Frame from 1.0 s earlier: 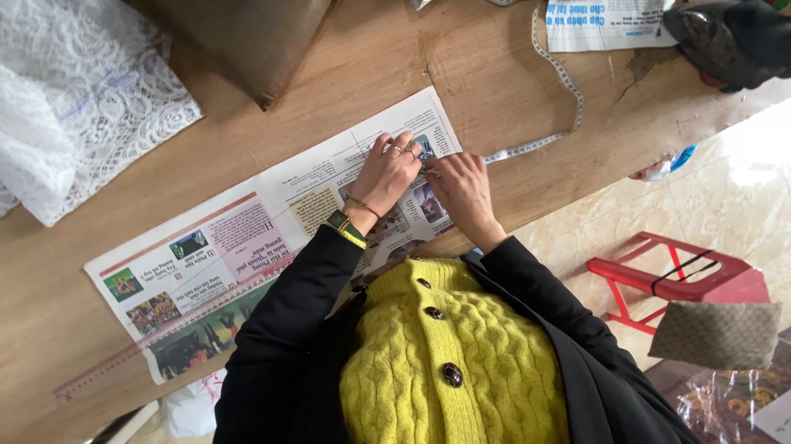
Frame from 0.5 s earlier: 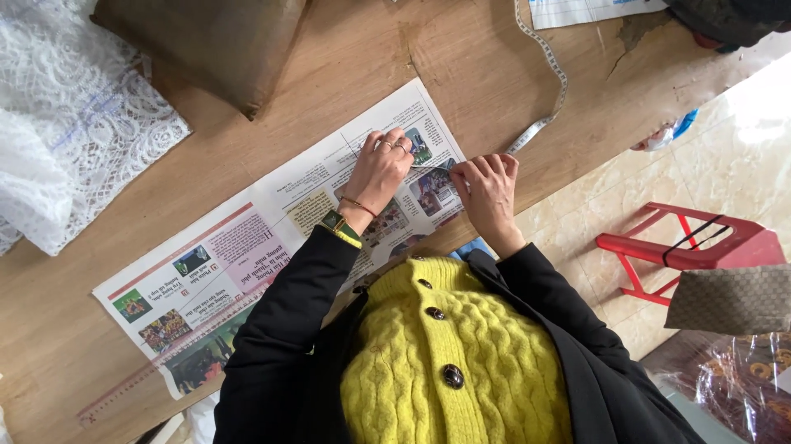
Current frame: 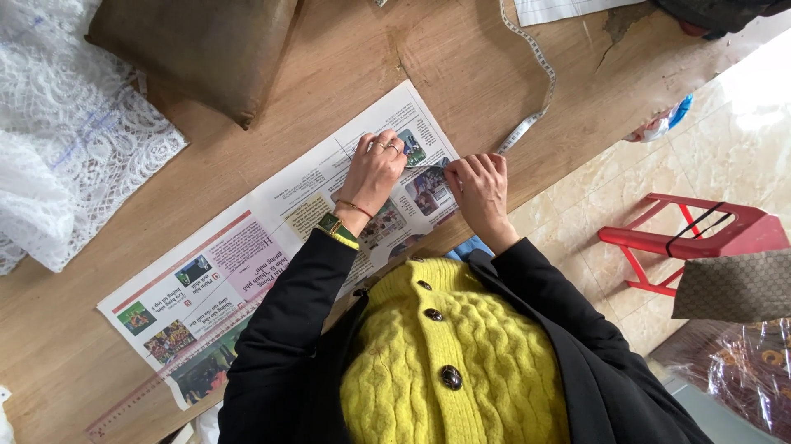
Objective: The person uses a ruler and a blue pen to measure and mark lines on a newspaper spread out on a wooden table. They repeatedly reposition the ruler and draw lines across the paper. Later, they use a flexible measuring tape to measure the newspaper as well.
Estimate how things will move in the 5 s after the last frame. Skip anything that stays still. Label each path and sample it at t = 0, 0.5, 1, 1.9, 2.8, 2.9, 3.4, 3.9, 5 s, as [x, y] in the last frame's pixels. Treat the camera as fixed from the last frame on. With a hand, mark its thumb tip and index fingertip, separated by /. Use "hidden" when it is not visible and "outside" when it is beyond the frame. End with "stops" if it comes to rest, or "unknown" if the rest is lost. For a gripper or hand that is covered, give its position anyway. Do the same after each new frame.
white measuring tape: [541, 111] [539, 113] [538, 115] [501, 120] [500, 122] [500, 124] [501, 117] [539, 38] [377, 67]
long clear red ruler: [225, 326] [225, 326] [225, 326] [225, 326] [225, 326] [225, 326] [225, 326] [225, 326] [273, 219]
left hand: [401, 157]/[399, 161] [433, 158]/[442, 150] [445, 158]/[443, 158] [441, 157]/[443, 159] [439, 162]/[440, 161] [439, 162]/[440, 162] [439, 166]/[440, 163] [379, 241]/[345, 212] [332, 311]/[272, 306]
right hand: [446, 172]/[452, 174] [446, 171]/[453, 174] [447, 173]/[454, 172] [477, 193]/[483, 195] [474, 200]/[497, 210] [476, 200]/[499, 213] [480, 200]/[496, 209] outside [368, 175]/[345, 147]

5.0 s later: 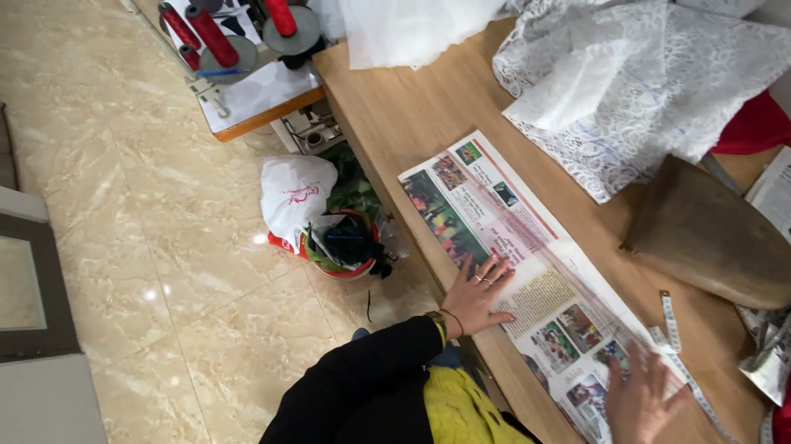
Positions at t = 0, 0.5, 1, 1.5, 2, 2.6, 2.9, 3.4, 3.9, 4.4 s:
long clear red ruler: [578, 279] [573, 285] [569, 284] [567, 285] [568, 285] [559, 271] [580, 255] stops
left hand: [517, 319]/[516, 270] [506, 315]/[509, 270] [498, 310]/[501, 265] [498, 312]/[502, 266] [498, 311]/[502, 266] [494, 311]/[501, 268] [493, 312]/[506, 270] [527, 326]/[521, 292] [541, 352]/[537, 322] [543, 350]/[541, 324]
right hand: [612, 358]/[632, 341] [616, 375]/[648, 368] [607, 373]/[640, 368] [606, 373]/[640, 369] [607, 373]/[639, 368] [601, 375]/[633, 367] [618, 375]/[654, 367] outside outside outside

